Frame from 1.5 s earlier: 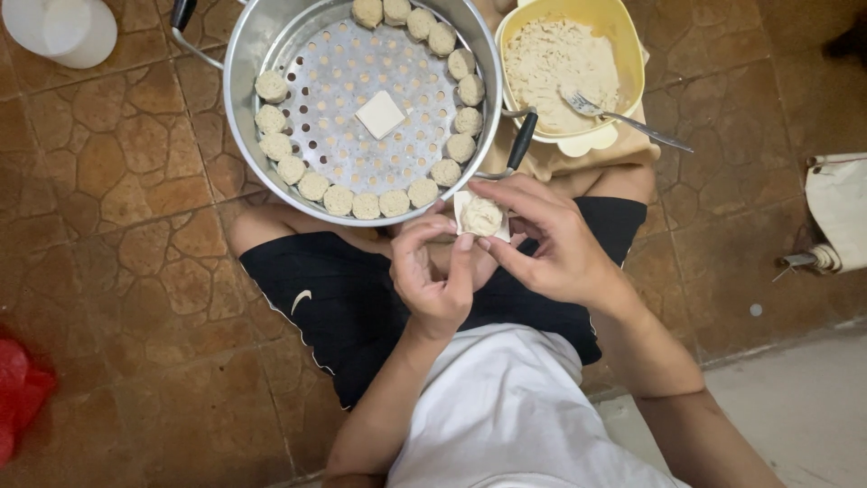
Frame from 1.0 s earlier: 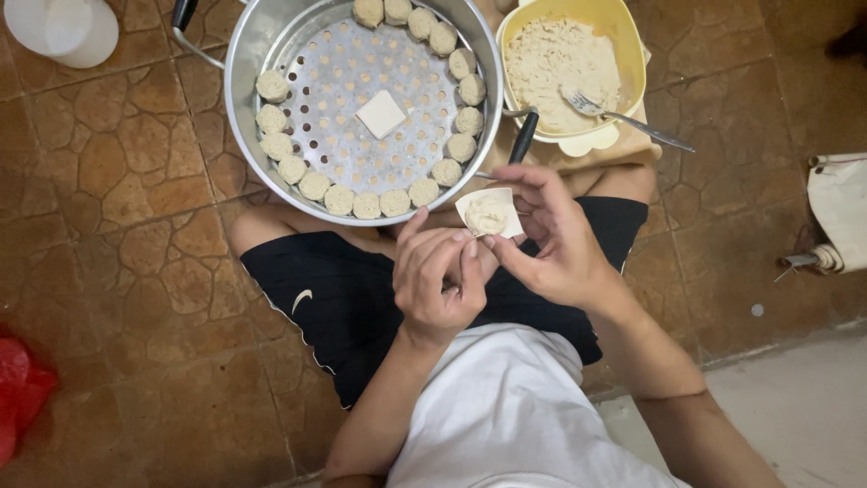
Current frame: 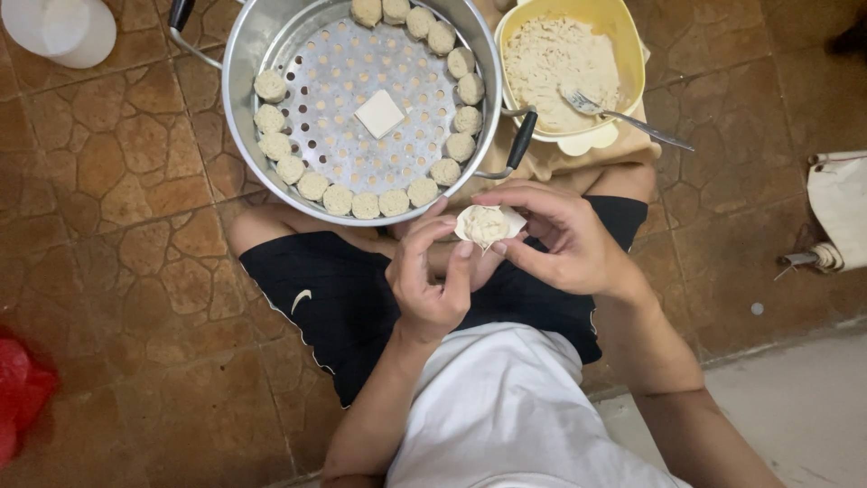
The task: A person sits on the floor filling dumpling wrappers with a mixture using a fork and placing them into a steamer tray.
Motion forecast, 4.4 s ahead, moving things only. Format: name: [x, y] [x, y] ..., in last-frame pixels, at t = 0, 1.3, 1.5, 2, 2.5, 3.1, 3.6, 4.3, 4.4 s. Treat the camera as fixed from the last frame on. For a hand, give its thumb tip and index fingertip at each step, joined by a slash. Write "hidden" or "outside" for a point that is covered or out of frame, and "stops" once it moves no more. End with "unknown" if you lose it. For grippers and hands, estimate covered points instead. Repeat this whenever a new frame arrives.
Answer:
left hand: [469, 237]/[453, 224] [474, 244]/[465, 244] [465, 247]/[458, 247] [481, 282]/[474, 248] [471, 240]/[465, 229] [474, 240]/[478, 234] [484, 245]/[482, 240] [466, 243]/[453, 230] [465, 244]/[454, 231]
right hand: [496, 242]/[481, 202] [490, 251]/[476, 201] [485, 251]/[492, 180] [483, 267]/[503, 191] [488, 250]/[500, 200] [495, 248]/[494, 182] [494, 250]/[521, 187] [486, 253]/[514, 190] [486, 254]/[511, 190]

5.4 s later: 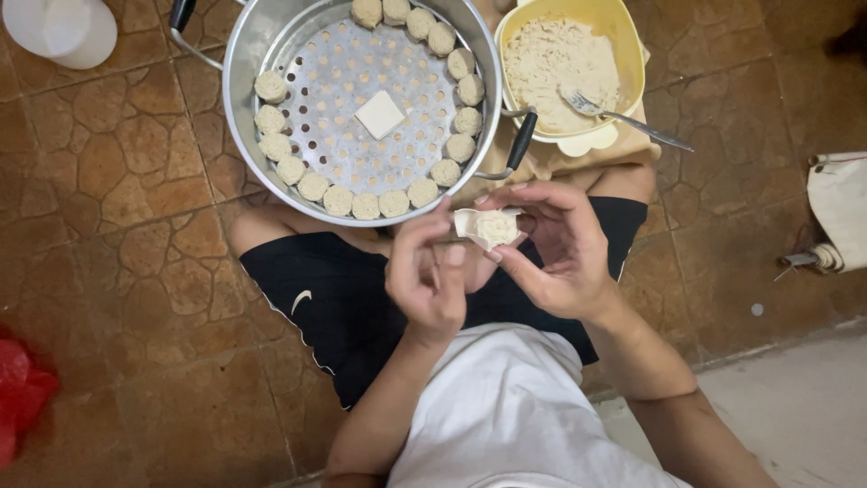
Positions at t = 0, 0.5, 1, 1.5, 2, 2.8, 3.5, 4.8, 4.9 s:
open dumpling with filling: [492, 228] [488, 237] [493, 228] [501, 214] [497, 220] [494, 223] [439, 197] [439, 158] [439, 157]
metal fork: [623, 119] [623, 119] [623, 119] [623, 119] [623, 119] [623, 119] [623, 119] [662, 73] [660, 76]
left hand: [458, 244]/[450, 223] [463, 241]/[459, 236] [483, 257]/[473, 233] [496, 262]/[485, 229] [467, 228]/[456, 215] [438, 268]/[463, 215] [399, 146]/[441, 145] [410, 112]/[450, 110] [412, 111]/[450, 110]
right hand: [488, 253]/[515, 189] [487, 261]/[514, 197] [490, 254]/[512, 186] [496, 242]/[530, 180] [498, 246]/[533, 159] [492, 250]/[520, 167] [555, 166]/[581, 118] [672, 55]/[690, 59] [669, 62]/[695, 65]

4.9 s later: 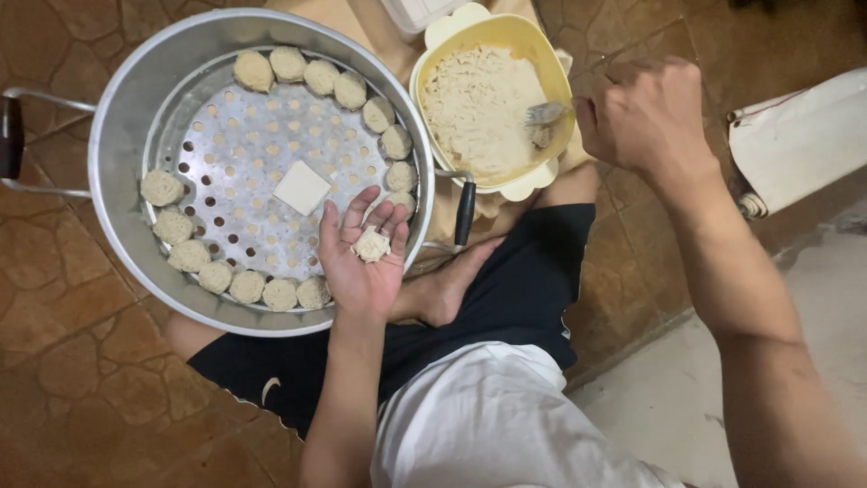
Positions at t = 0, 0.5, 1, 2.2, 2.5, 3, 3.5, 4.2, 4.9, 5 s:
open dumpling with filling: [371, 245] [366, 244] [368, 244] [380, 264] [374, 283] [372, 296] [366, 298] [357, 308] [367, 303] [364, 304]
metal fork: [583, 110] [574, 109] [567, 106] [488, 222] [447, 248] [444, 260] [442, 269] [453, 271] [458, 279] [457, 279]
left hand: [328, 205]/[370, 190] [323, 203]/[364, 189] [323, 205]/[366, 190] [332, 225]/[381, 205] [316, 244]/[374, 224] [333, 254]/[372, 233] [325, 266]/[342, 235] [309, 284]/[338, 241] [324, 273]/[315, 231] [314, 278]/[315, 231]
right hand: [589, 96]/[616, 98] [594, 101]/[604, 100] [580, 100]/[582, 94] [518, 216]/[529, 229] [459, 247]/[463, 245] [453, 260]/[439, 252] [455, 270]/[443, 259] [469, 267]/[458, 256] [474, 277]/[461, 265] [475, 278]/[461, 265]

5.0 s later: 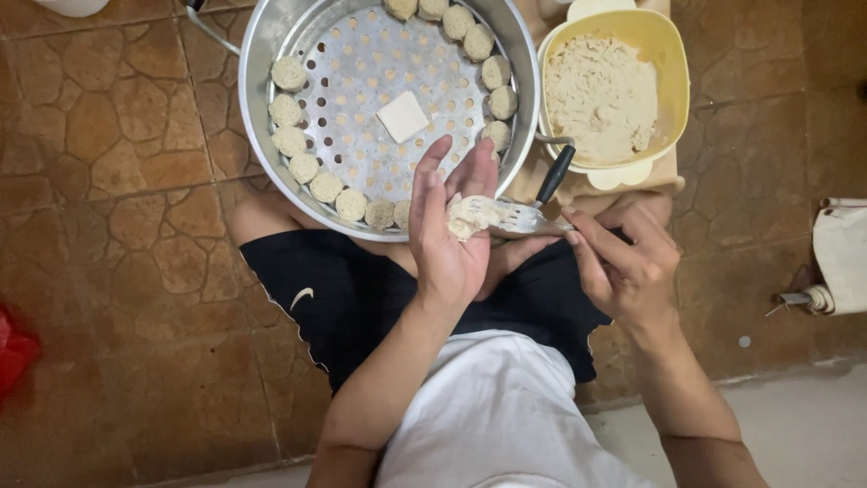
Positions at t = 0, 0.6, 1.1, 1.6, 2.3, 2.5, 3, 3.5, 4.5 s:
open dumpling with filling: [467, 218] [473, 219] [480, 221] [470, 221] [478, 221] [473, 222] [474, 224] [484, 224] [487, 213]
metal fork: [555, 226] [558, 226] [560, 226] [529, 239] [539, 231] [538, 232] [544, 235] [567, 226] [560, 227]
left hand: [437, 175]/[447, 138] [461, 193]/[461, 148] [479, 189]/[489, 147] [452, 183]/[459, 147] [477, 195]/[469, 148] [470, 195]/[460, 153] [466, 193]/[457, 157] [450, 176]/[507, 150] [477, 167]/[504, 135]
right hand: [577, 227]/[567, 212] [576, 234]/[566, 214] [573, 232]/[565, 212] [530, 259]/[524, 237] [549, 245]/[539, 226] [548, 245]/[540, 223] [559, 250]/[548, 231] [578, 232]/[570, 218] [571, 241]/[564, 220]

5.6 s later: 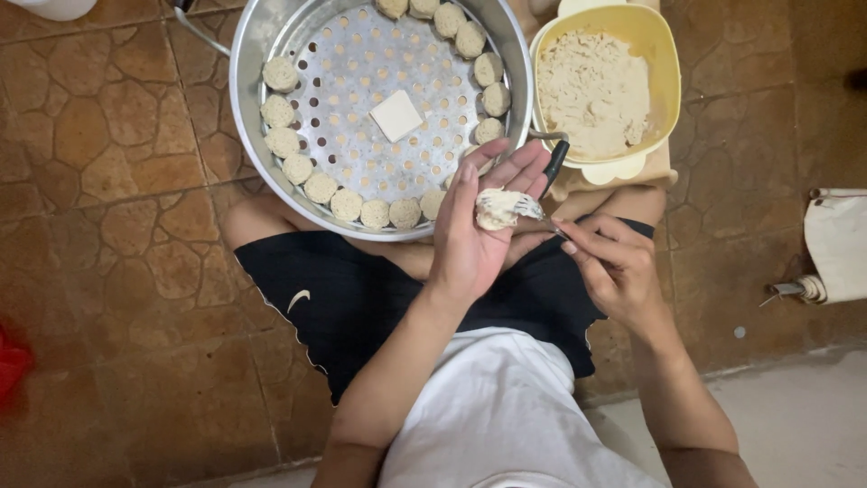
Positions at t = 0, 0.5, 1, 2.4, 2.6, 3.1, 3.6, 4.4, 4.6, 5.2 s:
open dumpling with filling: [494, 211] [497, 218] [498, 218] [490, 228] [486, 229] [486, 232] [484, 226] [482, 235] [482, 233] [470, 231]
metal fork: [553, 226] [554, 232] [556, 232] [560, 238] [559, 241] [554, 238] [560, 230] [558, 239] [559, 239] [533, 247]
left hand: [468, 165]/[500, 138] [459, 178]/[487, 149] [435, 173]/[502, 134] [483, 205]/[481, 167] [474, 202]/[474, 165] [485, 197]/[477, 146] [478, 188]/[513, 138] [475, 219]/[488, 150] [439, 179]/[498, 151] [466, 191]/[475, 143]
right hand: [566, 243]/[557, 219] [565, 251]/[558, 228] [561, 249]/[559, 224] [571, 249]/[565, 230] [568, 250]/[561, 233] [564, 253]/[555, 236] [580, 251]/[565, 227] [571, 253]/[558, 231] [574, 254]/[558, 231] [546, 272]/[535, 251]

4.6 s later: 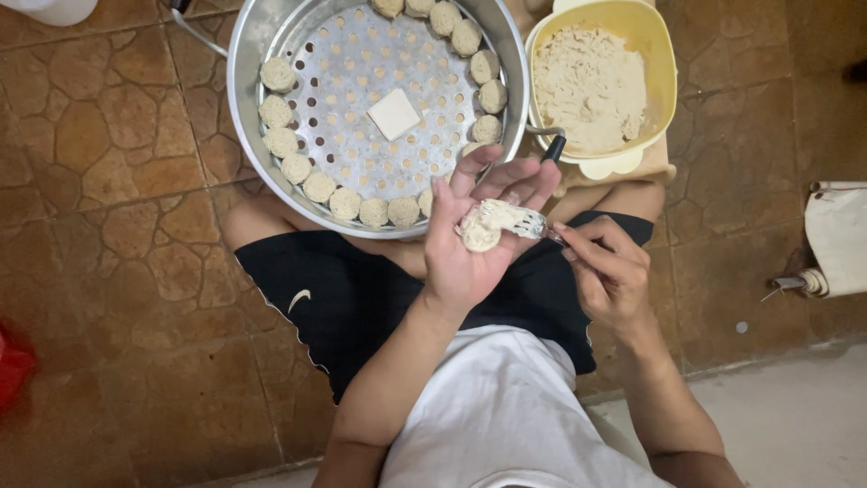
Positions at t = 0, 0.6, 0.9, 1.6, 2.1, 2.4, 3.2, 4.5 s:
open dumpling with filling: [480, 232] [468, 229] [472, 228] [452, 210] [454, 198] stops
metal fork: [557, 237] [531, 246] [548, 235] [601, 231] [699, 141] [676, 121] [647, 123] [668, 130]
left hand: [436, 178]/[494, 150] [463, 190]/[471, 142] [448, 172]/[496, 137] [422, 161]/[456, 140] [438, 151]/[474, 138] [448, 149]/[481, 137] [449, 142]/[480, 131] [451, 151]/[479, 132]
right hand: [572, 253]/[555, 229] [545, 270]/[533, 249] [563, 252]/[554, 231] [622, 246]/[613, 242] [729, 135]/[750, 150] [683, 114]/[710, 130] [671, 116]/[683, 120] [687, 130]/[697, 142]

